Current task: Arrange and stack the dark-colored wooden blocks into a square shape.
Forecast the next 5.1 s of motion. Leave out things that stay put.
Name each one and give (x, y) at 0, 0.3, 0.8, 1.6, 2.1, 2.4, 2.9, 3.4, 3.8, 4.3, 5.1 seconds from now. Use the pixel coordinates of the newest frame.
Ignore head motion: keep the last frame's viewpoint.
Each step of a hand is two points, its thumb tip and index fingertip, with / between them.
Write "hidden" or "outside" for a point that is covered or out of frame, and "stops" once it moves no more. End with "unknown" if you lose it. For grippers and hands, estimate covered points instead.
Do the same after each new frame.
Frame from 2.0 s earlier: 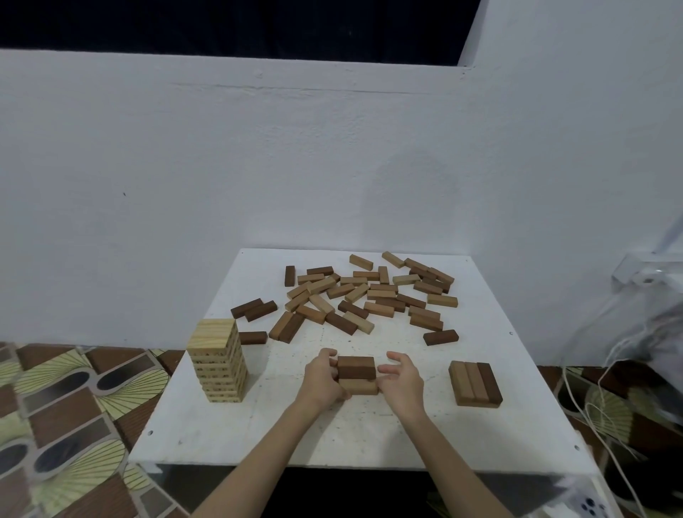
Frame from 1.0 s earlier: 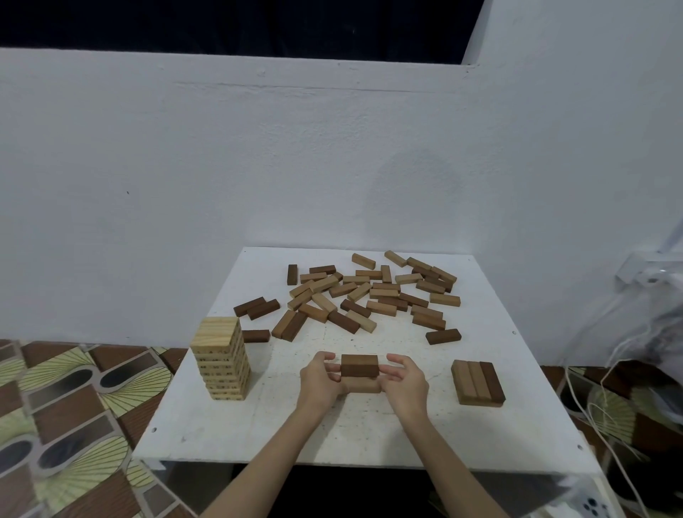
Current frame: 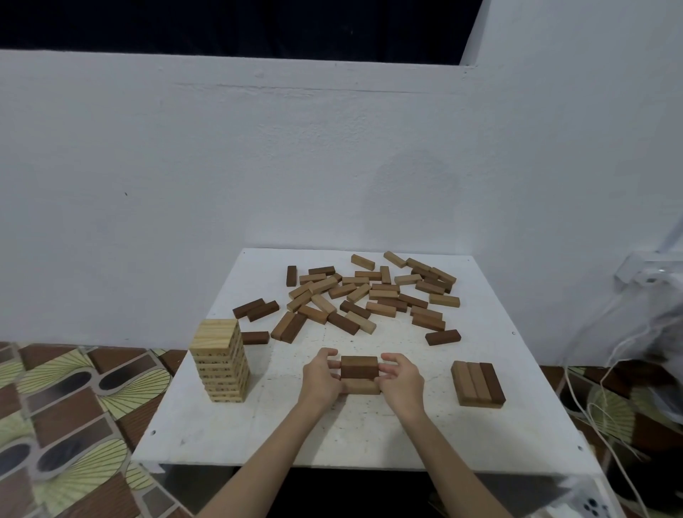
row of three wooden blocks (brown, dark, tan): (360, 375) (359, 374) (359, 375) (360, 374) (359, 375) (371, 368) (438, 361) (479, 373) (483, 377) stops
left hand: (343, 384)/(335, 353) (341, 384)/(335, 354) (344, 385)/(336, 355) (345, 384)/(333, 353) (345, 387)/(334, 356) (357, 377)/(343, 347) (421, 370)/(406, 341) (466, 383)/(446, 351) (476, 388)/(450, 354) (474, 390)/(449, 355) (489, 408)/(459, 332)
right hand: (381, 382)/(383, 357) (381, 382)/(382, 360) (380, 381)/(382, 360) (378, 380)/(382, 362) (379, 381)/(383, 363) (391, 375)/(394, 356) (457, 368)/(462, 349) (506, 387)/(505, 366) (505, 388)/(506, 366) (505, 390)/(505, 368) (500, 398)/(488, 327)

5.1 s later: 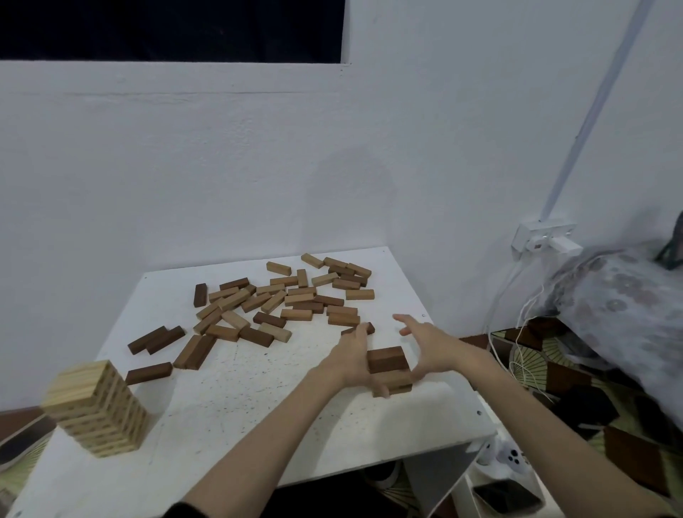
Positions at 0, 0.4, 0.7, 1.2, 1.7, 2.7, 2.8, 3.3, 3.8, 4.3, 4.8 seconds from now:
left hand: (395, 395)/(368, 325) (396, 396)/(370, 326) (395, 394)/(373, 332) (394, 397)/(373, 330) (406, 382)/(360, 317) (356, 304)/(350, 335) (357, 305)/(350, 337) (359, 315)/(359, 348) (361, 317)/(364, 352) (361, 317)/(356, 350) (392, 400)/(373, 330)
right hand: (406, 382)/(393, 315) (401, 394)/(382, 313) (401, 393)/(381, 314) (401, 394)/(382, 313) (407, 389)/(398, 310) (393, 298)/(404, 320) (395, 299)/(408, 322) (395, 306)/(410, 327) (402, 310)/(417, 334) (405, 315)/(419, 335) (404, 397)/(382, 317)

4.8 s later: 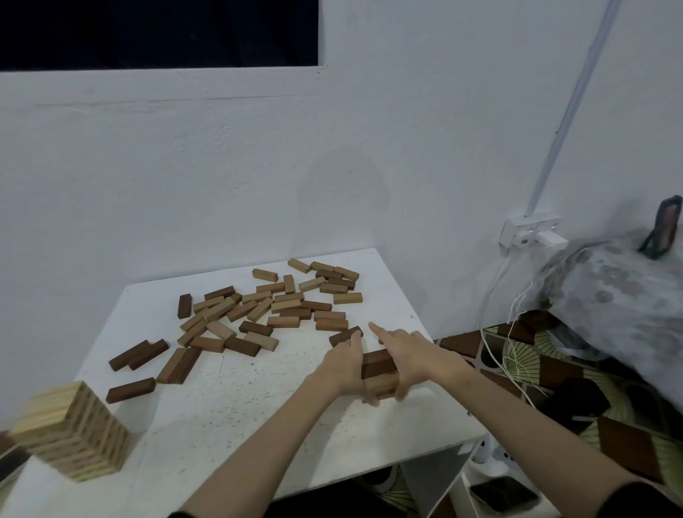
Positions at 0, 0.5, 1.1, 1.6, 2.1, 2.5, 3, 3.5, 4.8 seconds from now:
left hand: (381, 405)/(360, 335) (378, 400)/(362, 336) (355, 337)/(330, 329) (354, 358)/(380, 353) (360, 356)/(373, 350) (356, 358)/(376, 355) (351, 358)/(374, 353) (354, 365)/(377, 354) (322, 342)/(325, 331)
right hand: (393, 402)/(369, 321) (393, 394)/(369, 322) (398, 349)/(413, 317) (420, 343)/(401, 340) (411, 353)/(388, 342) (407, 349)/(390, 343) (408, 354)/(389, 347) (413, 359)/(398, 350) (400, 328)/(400, 318)

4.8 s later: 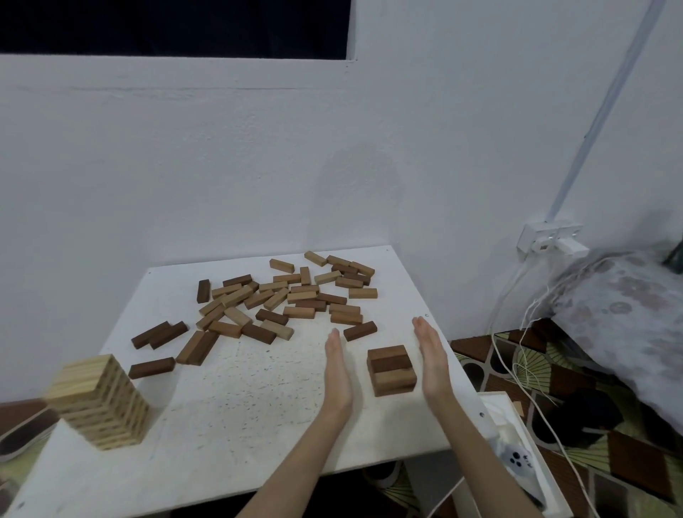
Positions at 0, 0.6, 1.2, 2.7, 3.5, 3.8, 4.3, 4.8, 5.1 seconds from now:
row of three wooden blocks (dark, tan, dark): (271, 327) (267, 329) (271, 330) (266, 371) stops
left hand: (335, 333)/(337, 323) (244, 345)/(259, 314) (265, 346)/(267, 306) (238, 360)/(241, 350) (268, 396)/(264, 339) (273, 396)/(266, 340) (270, 400)/(263, 344) stops
right hand: (414, 324)/(412, 314) (275, 349)/(291, 313) (265, 355)/(278, 309) (291, 368)/(301, 334) (273, 404)/(277, 333) (275, 399)/(276, 332) (268, 400)/(268, 333) stops

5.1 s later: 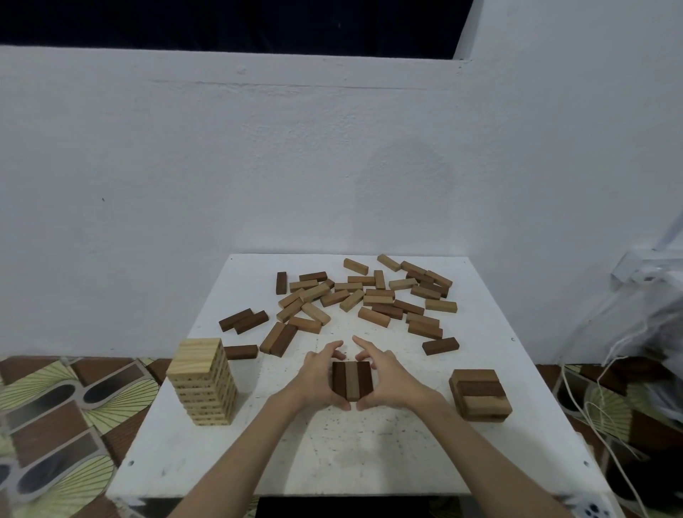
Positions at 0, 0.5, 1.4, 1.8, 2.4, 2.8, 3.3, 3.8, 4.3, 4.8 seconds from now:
row of three wooden blocks (dark, tan, dark): (352, 379) (352, 379) (465, 379) (487, 384) stops
left hand: (352, 406)/(343, 341) (357, 403)/(343, 338) (479, 403)/(445, 327) (504, 408)/(464, 334) (500, 410)/(467, 340) (491, 430)/(457, 345) (485, 421)/(457, 344) (495, 421)/(463, 341) (491, 425)/(460, 344) (432, 325)/(427, 362)
right hand: (352, 407)/(353, 335) (353, 405)/(354, 335) (466, 404)/(459, 329) (492, 409)/(482, 337) (491, 410)/(482, 341) (501, 420)/(489, 340) (498, 418)/(483, 339) (486, 416)/(467, 336) (498, 420)/(481, 337) (512, 340)/(514, 351)

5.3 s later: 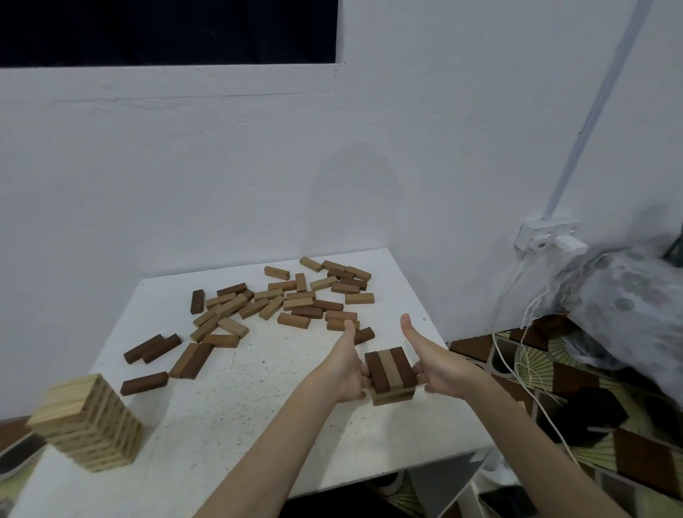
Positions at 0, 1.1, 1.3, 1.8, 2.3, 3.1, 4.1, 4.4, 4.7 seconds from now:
pile of loose wooden blocks: (275, 307) (275, 307) (275, 307) (275, 307) (275, 307) (275, 309) (281, 328) (284, 328) (282, 333)
left hand: (349, 321)/(360, 369) (346, 311)/(349, 351) (348, 318)/(354, 361) (350, 325)/(355, 372) (339, 326)/(344, 347) (191, 311)/(154, 318) (240, 294)/(221, 288) (250, 287)/(233, 279) (259, 290)/(256, 283)
right hand: (403, 315)/(409, 333) (401, 302)/(411, 323) (403, 309)/(413, 333) (405, 313)/(413, 336) (383, 317)/(392, 321) (310, 272)/(336, 258) (290, 276)/(302, 259) (293, 265)/(304, 255) (276, 282)/(272, 278)

